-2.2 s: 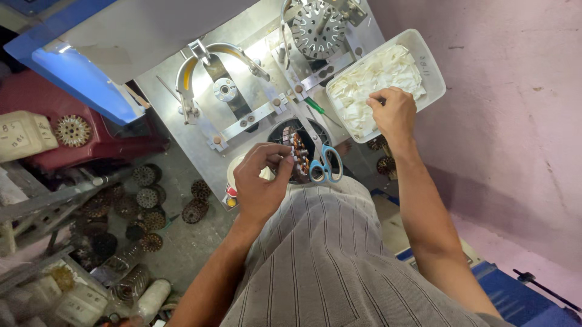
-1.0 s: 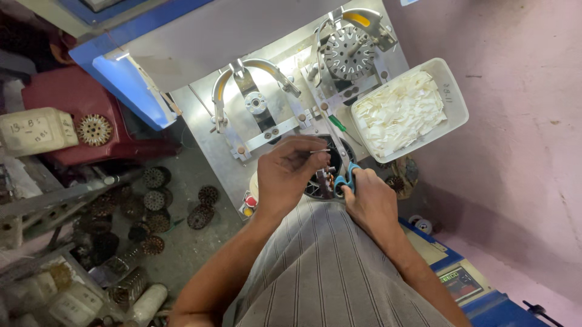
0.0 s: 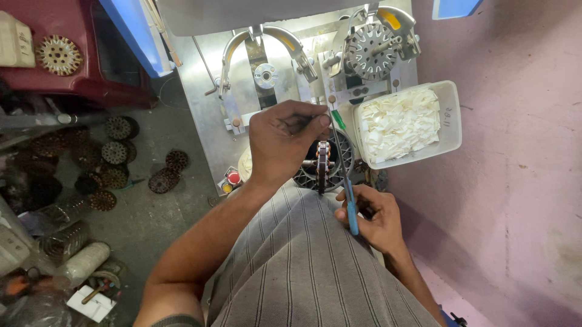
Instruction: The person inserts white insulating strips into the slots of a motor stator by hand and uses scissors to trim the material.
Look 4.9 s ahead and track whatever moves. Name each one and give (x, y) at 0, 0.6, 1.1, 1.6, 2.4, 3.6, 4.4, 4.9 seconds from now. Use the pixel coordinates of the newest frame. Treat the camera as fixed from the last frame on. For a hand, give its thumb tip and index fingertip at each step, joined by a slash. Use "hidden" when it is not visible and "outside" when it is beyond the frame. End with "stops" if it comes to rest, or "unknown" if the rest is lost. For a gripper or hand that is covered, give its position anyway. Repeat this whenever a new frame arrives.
blue-handled scissors: (346, 178) (347, 177) (341, 154) (343, 147) stops
white insulating strip: (326, 113) (323, 110) (329, 130) (349, 162) (335, 167) (328, 152) (326, 157) (325, 158)
left hand: (326, 119)/(325, 111) (322, 117)/(320, 107) (322, 130)/(325, 130) (341, 161)/(344, 153) (330, 175)/(330, 167) (324, 170)/(318, 144) (318, 160)/(320, 153) (318, 162)/(317, 157)
right hand: (337, 213)/(342, 201) (341, 209)/(345, 199) (335, 179)/(345, 170) (352, 170)/(353, 163) (337, 173)/(341, 158) (336, 156)/(338, 151) (335, 164)/(334, 157) (335, 162)/(336, 156)

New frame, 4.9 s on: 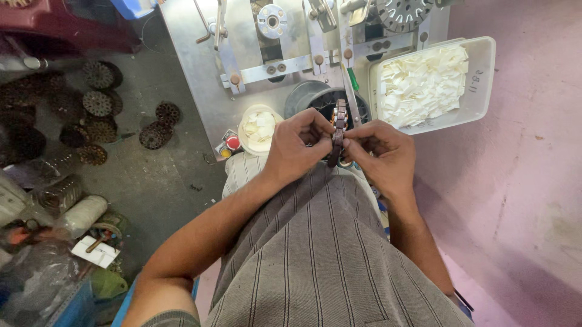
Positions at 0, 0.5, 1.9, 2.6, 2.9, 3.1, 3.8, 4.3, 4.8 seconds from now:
blue-handled scissors: (356, 118) (356, 118) (365, 131) (363, 172) (362, 169) (362, 169) (377, 130) stops
copper-wound motor stator: (338, 133) (340, 136) (342, 144) stops
white insulating strip: hidden (396, 103) (377, 132) (351, 93) (350, 95) (349, 95) (364, 146) (370, 163) (368, 159)
left hand: (331, 139)/(329, 133) (319, 132)/(324, 123) (369, 140)/(374, 121) (350, 103)/(348, 89) (349, 102)/(348, 90) (348, 103)/(347, 90) (356, 140)/(357, 134) (364, 162)/(367, 153) (364, 164)/(368, 156)
right hand: (349, 139)/(351, 132) (392, 107)/(399, 94) (356, 161)/(371, 149) (350, 204)/(353, 187) (349, 201)/(353, 186) (350, 200)/(354, 186) (360, 168)/(364, 158) (375, 167)/(377, 161) (369, 166)/(376, 159)

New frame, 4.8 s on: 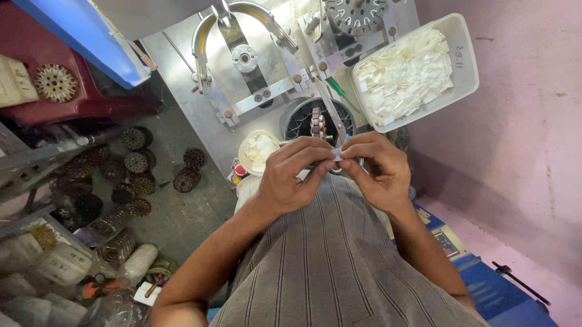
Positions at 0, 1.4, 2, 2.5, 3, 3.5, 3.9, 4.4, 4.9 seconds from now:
blue-handled scissors: (341, 132) (341, 132) (341, 132) (341, 132) (341, 132) (341, 132) (341, 132) (356, 124) (381, 177)
copper-wound motor stator: (317, 127) (320, 143) (317, 136) (320, 140) (319, 141) (318, 131) (321, 153) stops
white insulating strip: (336, 155) (322, 135) (321, 138) (318, 139) hidden hidden hidden hidden hidden
white insulating strip: hidden hidden hidden hidden hidden (399, 74) (362, 139) (354, 132) (342, 126)
left hand: (332, 161)/(332, 153) (335, 171)/(325, 115) (311, 154)/(304, 132) (309, 144)/(309, 135) (302, 140)/(301, 137) (313, 127)/(311, 122) (360, 142)/(365, 134) (349, 137)/(353, 117) (341, 134)/(339, 122)
right hand: (342, 162)/(346, 153) (330, 138)/(328, 130) (326, 143)/(328, 126) (326, 142)/(324, 133) (374, 103)/(375, 93) (393, 73)/(395, 67) (375, 142)/(377, 132) (352, 154)/(369, 141) (382, 214)/(379, 195)

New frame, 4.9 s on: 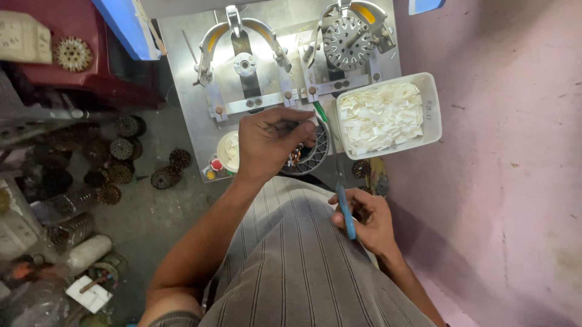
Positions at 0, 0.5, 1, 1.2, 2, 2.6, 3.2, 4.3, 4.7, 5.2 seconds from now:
blue-handled scissors: (340, 183) (331, 178) (327, 175) (326, 172) (299, 129) stops
copper-wound motor stator: (296, 156) (296, 156) (296, 156) (296, 156) (296, 156) (296, 156) (296, 156) (287, 138) (292, 136) (292, 140)
white insulating strip: (313, 119) (304, 115) (302, 113) (295, 110) (295, 129) (295, 148) (281, 145) (281, 128) (288, 133) (283, 134)
left hand: (310, 125)/(311, 115) (304, 121)/(304, 112) (301, 119)/(304, 108) (294, 119)/(292, 107) (287, 125)/(292, 122) (289, 150)/(289, 143) (274, 155)/(274, 145) (281, 161)/(280, 109) (272, 134)/(276, 128) (274, 138)/(275, 131)
right hand: (333, 219)/(335, 202) (327, 211)/(330, 197) (320, 209)/(327, 198) (319, 207)/(327, 197) (303, 155)/(308, 145) (299, 156)/(301, 152) (286, 150)/(288, 136) (286, 134)/(287, 124) (297, 136)/(297, 129) (293, 141)/(291, 131)

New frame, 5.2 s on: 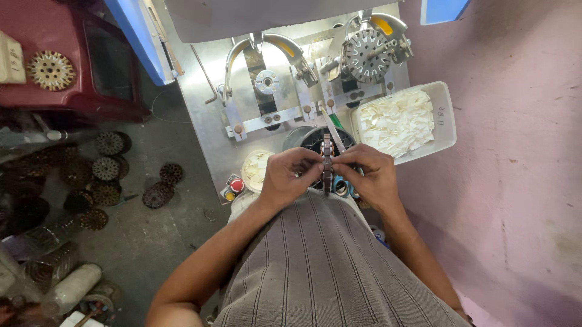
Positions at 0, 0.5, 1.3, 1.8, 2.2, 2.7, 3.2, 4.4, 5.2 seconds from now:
blue-handled scissors: (341, 147) (341, 147) (341, 147) (362, 169) (380, 169) (377, 161) (352, 177) (347, 157) (342, 154)
copper-wound motor stator: (327, 163) (325, 163) (329, 171) (330, 176) stops
white insulating strip: hidden hidden (348, 168) (326, 149) (338, 142) (327, 132) (313, 120) (327, 136) (345, 158)
left hand: (320, 166)/(319, 159) (314, 160)/(315, 151) (353, 177)/(351, 163) (329, 156)/(325, 145) (343, 149)/(341, 134) (307, 146)/(307, 134) (315, 126)/(314, 116) (322, 132)/(326, 130) (339, 154)/(336, 148)
right hand: (337, 167)/(336, 158) (372, 135)/(376, 122) (361, 172)/(364, 161) (358, 184)/(369, 165) (361, 181)/(373, 163) (378, 203)/(373, 185) (350, 211)/(350, 198) (348, 181)/(358, 170) (353, 158)/(352, 150)

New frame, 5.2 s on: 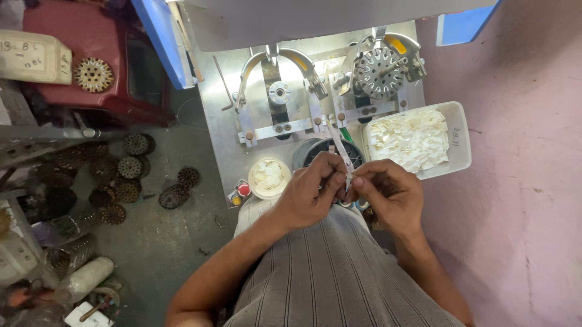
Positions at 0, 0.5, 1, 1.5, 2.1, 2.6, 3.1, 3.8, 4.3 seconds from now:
copper-wound motor stator: (332, 152) hidden hidden hidden (334, 169) (335, 164) (336, 170) stops
white insulating strip: (349, 179) (350, 182) hidden hidden (336, 162) (337, 164) (339, 170) (336, 172) (336, 176)
left hand: (343, 175)/(340, 169) (343, 191)/(338, 182) (373, 196)/(371, 183) (341, 220)/(321, 154) (349, 197)/(340, 140) (333, 186)/(329, 151) (325, 172)/(328, 167) stops

